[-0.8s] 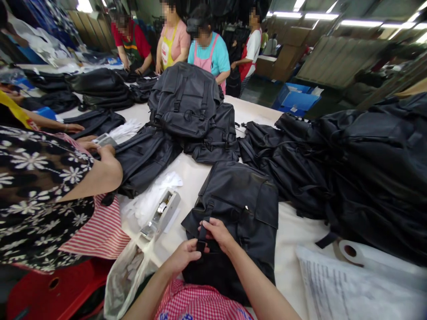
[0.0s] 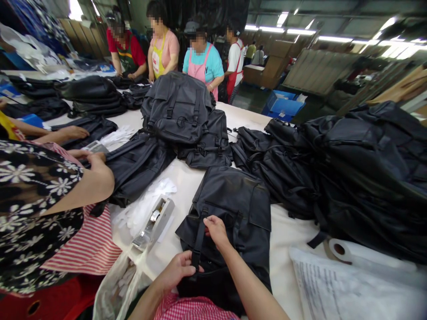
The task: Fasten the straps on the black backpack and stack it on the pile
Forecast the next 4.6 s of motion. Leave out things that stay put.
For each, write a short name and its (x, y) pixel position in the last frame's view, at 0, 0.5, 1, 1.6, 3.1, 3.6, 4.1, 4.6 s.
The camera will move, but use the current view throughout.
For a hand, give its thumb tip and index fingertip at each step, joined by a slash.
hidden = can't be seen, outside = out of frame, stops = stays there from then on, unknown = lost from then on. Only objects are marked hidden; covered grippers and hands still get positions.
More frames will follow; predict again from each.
black backpack: (228, 235) (227, 235) (225, 223) (226, 222) (223, 225) (221, 227) stops
left hand: (195, 274)/(199, 263) (200, 248)/(198, 248) (205, 230)/(204, 229) (210, 207)/(211, 202) (191, 250)/(192, 250) (191, 251)/(192, 251) (196, 248)/(200, 231) (195, 241)/(189, 240)
right hand: (205, 217)/(206, 222) (207, 210)/(207, 211) (210, 201)/(210, 205) (211, 194)/(207, 197) (210, 189)/(208, 190) (210, 185)/(208, 186) (246, 222)/(245, 228) (214, 204)/(210, 192)

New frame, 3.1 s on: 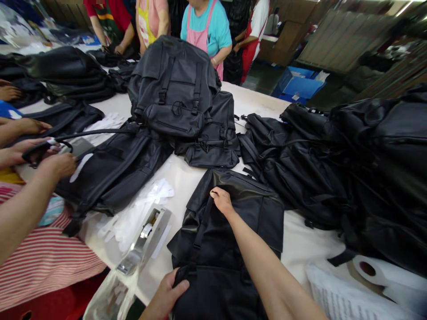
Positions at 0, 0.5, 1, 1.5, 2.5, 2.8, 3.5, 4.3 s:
left hand: (188, 281)/(191, 274) (189, 278)/(191, 272) (195, 274)/(200, 251) (194, 265)/(187, 259) (198, 256)/(197, 253) (189, 223)/(185, 219) (195, 201)/(195, 200) (193, 237)/(193, 232)
right hand: (213, 194)/(210, 196) (213, 190)/(211, 191) (260, 246)/(258, 253) (217, 215)/(213, 200) (214, 233)/(209, 235) (194, 285)/(198, 269) (190, 287)/(192, 255) (213, 229)/(207, 223)

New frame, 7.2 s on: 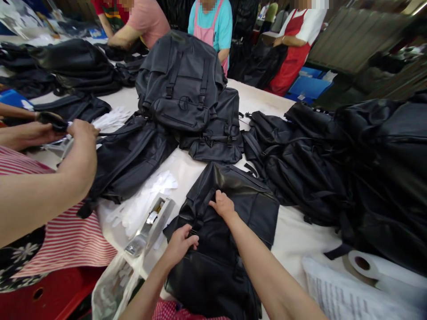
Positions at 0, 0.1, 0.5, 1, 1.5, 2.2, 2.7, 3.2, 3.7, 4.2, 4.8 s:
left hand: (200, 238)/(196, 237) (200, 238)/(196, 239) (196, 237)/(193, 229) (200, 243)/(199, 230) (199, 234)/(198, 225) (201, 235)/(200, 228) (202, 234)/(202, 229) (198, 235)/(194, 229) (225, 252)/(226, 259) (254, 256)/(248, 249) (249, 255)/(245, 248)
right hand: (210, 202)/(216, 195) (210, 203)/(216, 195) (209, 203)/(216, 195) (210, 203)/(216, 198) (211, 192)/(215, 180) (212, 190)/(215, 178) (207, 195)/(211, 201) (210, 186)/(212, 188) (252, 238)/(253, 250) (257, 257)/(251, 258) (241, 220)/(241, 219)

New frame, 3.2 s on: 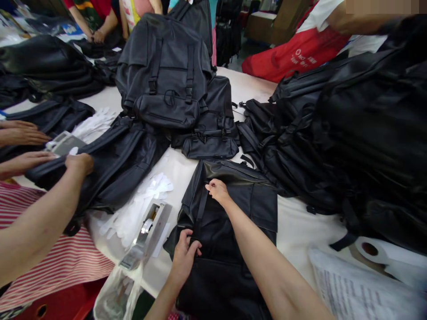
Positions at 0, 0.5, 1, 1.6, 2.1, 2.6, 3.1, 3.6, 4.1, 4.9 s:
black backpack: (225, 236) (227, 236) (228, 241) (227, 235) (226, 237) (227, 240) (226, 243) (226, 245) (228, 250) (229, 248)
left hand: (198, 240)/(193, 233) (227, 258)/(229, 264) (258, 259)/(252, 250) (253, 258)/(249, 249) (251, 271)/(246, 258) (245, 253)/(241, 255) (231, 259)/(233, 256) (180, 228)/(180, 218) (185, 233)/(190, 234) (190, 243)/(194, 230)
right hand: (207, 186)/(209, 188) (255, 238)/(257, 250) (261, 258)/(256, 260) (243, 219)/(242, 217) (247, 196)/(246, 194) (248, 194)/(245, 191) (238, 248)/(243, 257) (242, 252)/(245, 261) (207, 240)/(207, 242) (195, 241)/(199, 244)

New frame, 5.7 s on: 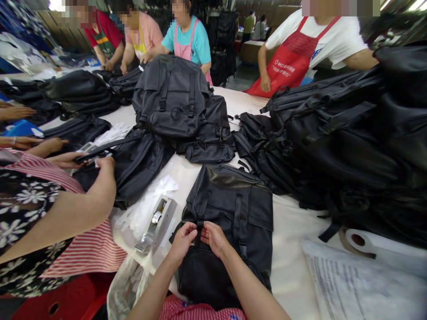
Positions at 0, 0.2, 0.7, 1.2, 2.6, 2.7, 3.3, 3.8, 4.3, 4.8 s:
black backpack: (227, 233) (227, 233) (226, 232) (226, 232) (226, 230) stops
left hand: (197, 232)/(196, 230) (196, 238)/(197, 231) (197, 244)/(198, 231) (195, 242)/(193, 235) (197, 246)/(203, 236) (197, 247)/(205, 241) (196, 250)/(205, 241) (195, 244)/(199, 236) (204, 233)/(201, 242) (203, 230)/(197, 238)
right hand: (203, 225)/(201, 225) (201, 227)/(200, 227) (202, 224)/(202, 227) (201, 231)/(203, 234) (201, 230)/(203, 230) (201, 232)/(204, 231) (206, 230)/(206, 233) (205, 250)/(207, 243) (204, 247)/(204, 239) (203, 234)/(210, 240)

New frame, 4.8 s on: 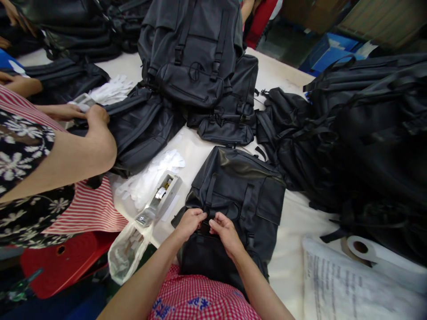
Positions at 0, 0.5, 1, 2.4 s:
left hand: (209, 214)/(201, 221) (209, 211)/(202, 221) (208, 214)/(202, 219) (199, 214)/(200, 220)
right hand: (209, 219)/(215, 224) (204, 228)/(210, 223) (211, 212)/(204, 219) (261, 207)/(257, 204)

